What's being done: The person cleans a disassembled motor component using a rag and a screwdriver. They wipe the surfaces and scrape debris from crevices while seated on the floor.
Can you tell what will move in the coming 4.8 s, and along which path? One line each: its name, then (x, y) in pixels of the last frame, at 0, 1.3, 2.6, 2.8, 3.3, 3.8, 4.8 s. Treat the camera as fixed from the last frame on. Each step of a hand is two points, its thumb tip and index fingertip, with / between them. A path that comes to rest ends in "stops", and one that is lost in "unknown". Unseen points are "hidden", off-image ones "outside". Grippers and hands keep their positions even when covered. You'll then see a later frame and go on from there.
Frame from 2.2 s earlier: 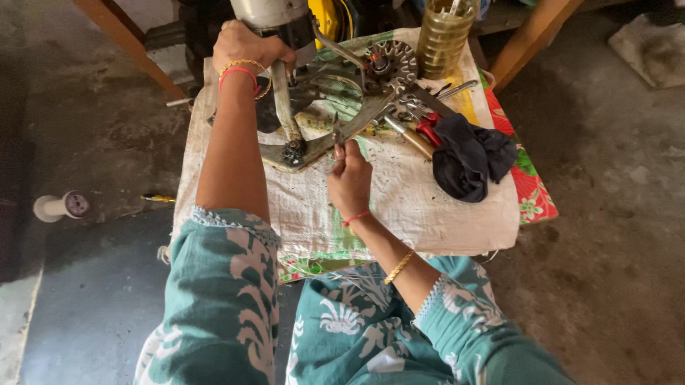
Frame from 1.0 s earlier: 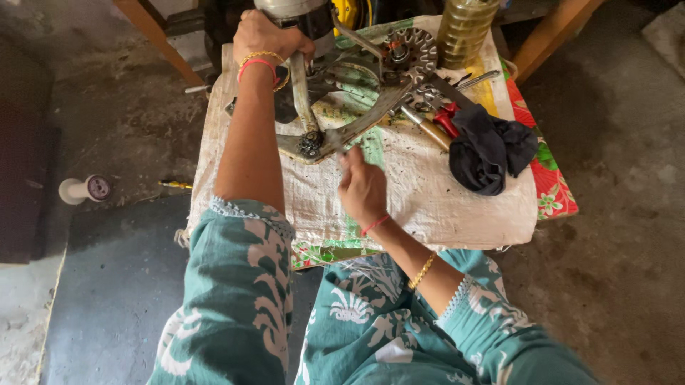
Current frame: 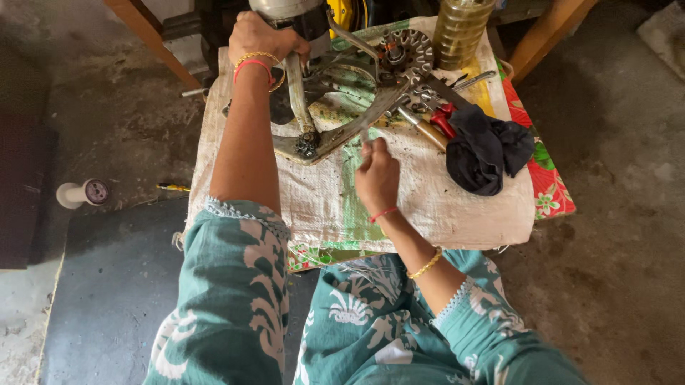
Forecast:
grey motor with metal mounting frame: (307, 67) (305, 69) (303, 67) (307, 69) (303, 83) (308, 86) (305, 89)
yellow-handled knife: (365, 140) (360, 161) (336, 185) (359, 182) (417, 174) (413, 130) (409, 165)
left hand: (301, 53)/(254, 33) (302, 56)/(255, 32) (299, 55)/(250, 32) (304, 54)/(251, 35) (306, 77)/(250, 57) (339, 106)/(270, 91) (415, 172)/(363, 136)
right hand: (370, 149)/(366, 152) (362, 172)/(364, 167) (338, 194)/(335, 187) (363, 169)/(356, 165) (363, 166)/(368, 167) (412, 136)/(407, 130) (400, 144)/(397, 140)

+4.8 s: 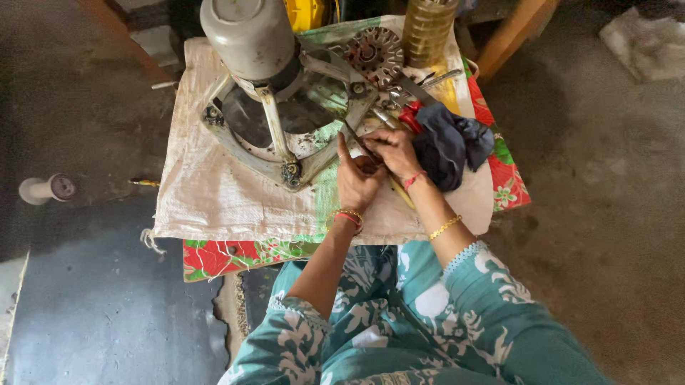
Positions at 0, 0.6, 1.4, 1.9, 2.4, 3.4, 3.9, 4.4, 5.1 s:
yellow-handled knife: (377, 164) (376, 167) (363, 171) (357, 158) (354, 210) (353, 210) (364, 174) (365, 165) (391, 187)
dark rag: (452, 142) (452, 142) (452, 142) (442, 130) (377, 155) (378, 146) (392, 111) (423, 113) (422, 115)
left hand: (381, 170)/(331, 134) (376, 168)/(333, 134) (367, 164)/(354, 136) (367, 159)/(363, 137) (376, 172)/(360, 128) (367, 174)/(349, 125) (375, 170)/(357, 129) (375, 167)/(353, 128) (403, 158)/(400, 148)
right hand: (369, 143)/(365, 139) (378, 126)/(372, 127) (388, 137)/(395, 112) (448, 108)/(462, 104) (371, 155)/(377, 138) (361, 150)/(378, 129) (384, 111)/(401, 92) (425, 104)/(435, 88) (428, 111)/(439, 106)

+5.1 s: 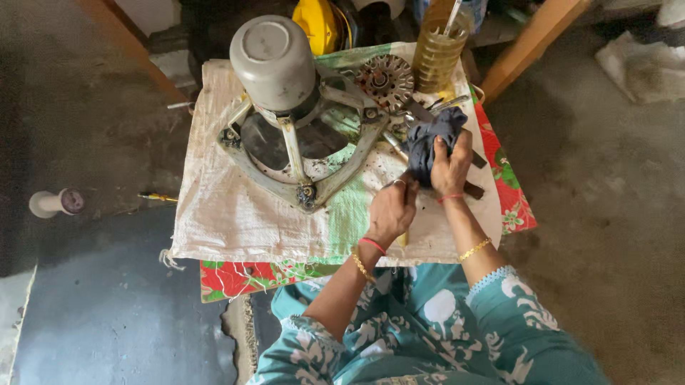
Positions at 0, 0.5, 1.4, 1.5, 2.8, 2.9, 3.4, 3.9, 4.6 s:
yellow-handled knife: (406, 214) (385, 202) stops
dark rag: (430, 141) (385, 126) (396, 145) (398, 145) (353, 198) (344, 195) (363, 185) (394, 161) (450, 138)
left hand: (414, 183)/(410, 173) (307, 144)/(263, 122) (317, 123)/(237, 107) (316, 123)/(236, 106) (313, 126)/(238, 113) (313, 127)/(239, 113) (312, 126)/(239, 115) (311, 124)/(240, 109) (272, 110)/(272, 124)
right hand: (436, 138)/(446, 132) (395, 126)/(385, 101) (362, 147)/(363, 141) (361, 155)/(363, 146) (333, 221)/(314, 208) (326, 217)/(310, 209) (349, 210)/(333, 208) (388, 164)/(383, 151) (321, 60)/(319, 74)

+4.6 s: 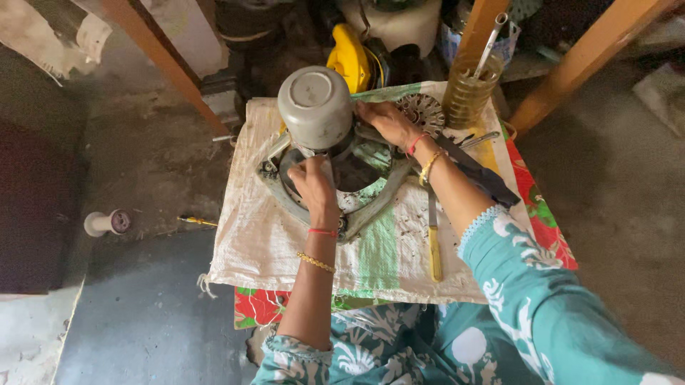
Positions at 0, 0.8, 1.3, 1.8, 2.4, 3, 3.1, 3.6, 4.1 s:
grey motor with metal mounting frame: (325, 148) (337, 164) (343, 149) (343, 155) (339, 165) stops
dark rag: (484, 180) (484, 180) (484, 180) (484, 180) (493, 205) (458, 213) (425, 194) (402, 188) (425, 219)
left hand: (313, 151)/(312, 162) (270, 150)/(289, 153) (280, 119)/(291, 127) (288, 116)/(289, 119) (361, 169)/(301, 157) (359, 172)/(306, 168) (352, 168)/(309, 167) (350, 170)/(310, 165) (352, 170)/(318, 164)
right hand: (360, 106)/(357, 117) (351, 165)/(368, 189) (343, 162)/(355, 184) (358, 178)/(367, 180) (441, 190)/(446, 180) (414, 202)/(423, 195) (415, 194)/(422, 185) (406, 196)/(408, 192) (396, 216)/(380, 210)

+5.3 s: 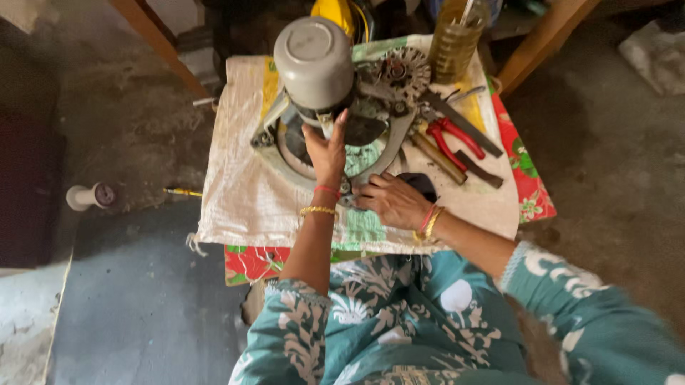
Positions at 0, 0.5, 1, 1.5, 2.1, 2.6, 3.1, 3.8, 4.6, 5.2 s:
grey motor with metal mounting frame: (324, 110) (328, 105) (329, 104) (327, 107) (326, 104) (333, 103) (332, 100) (330, 100) (335, 100) (337, 101)
dark rag: (417, 186) (393, 133) (371, 135) (351, 155) (361, 176) (374, 170) (360, 114) (402, 107) (390, 130) (389, 122)
left hand: (344, 111)/(324, 117) (325, 107)/(324, 116) (331, 47)/(271, 26) (356, 49)/(315, 3) (353, 45)/(309, 6) (353, 40)/(306, 7) (351, 37)/(305, 11) (350, 38)/(304, 11) (352, 36)/(308, 12) (355, 36)/(310, 12)
right hand: (376, 215)/(361, 207) (406, 135)/(387, 127) (342, 156)/(325, 139) (359, 153)/(338, 146) (365, 164)/(345, 165) (368, 184)/(349, 179) (366, 81)/(363, 52) (412, 115)/(402, 78) (399, 109)/(399, 98) (399, 117)/(403, 83)

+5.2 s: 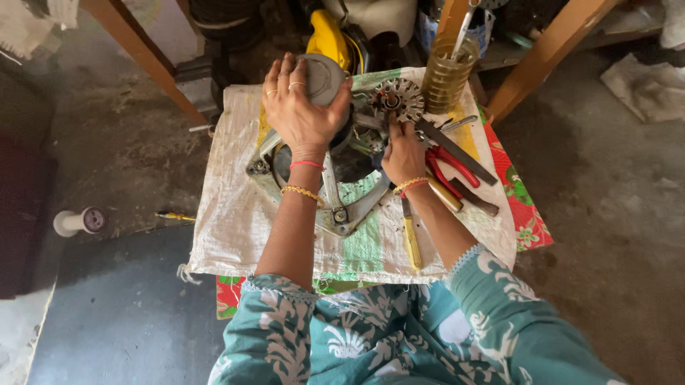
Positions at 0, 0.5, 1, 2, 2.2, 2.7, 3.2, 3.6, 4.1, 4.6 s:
yellow-handled knife: (409, 221) (409, 221) (409, 221) (409, 129) (404, 127) (400, 140) (394, 145) (397, 139) (398, 145) (401, 146)
dark rag: (381, 156) (383, 153) (480, 136) stops
left hand: (344, 80)/(301, 61) (341, 81)/(300, 64) (348, 83)/(298, 52) (348, 97)/(302, 51) stops
right hand: (392, 149)/(393, 118) (400, 143)/(397, 131) (407, 153)/(430, 147) (403, 150)/(401, 126) (402, 161)/(401, 127) (400, 165)/(397, 137) (391, 167)/(394, 134) (397, 161)/(401, 136) (400, 156)/(397, 136) (397, 155)/(395, 138)

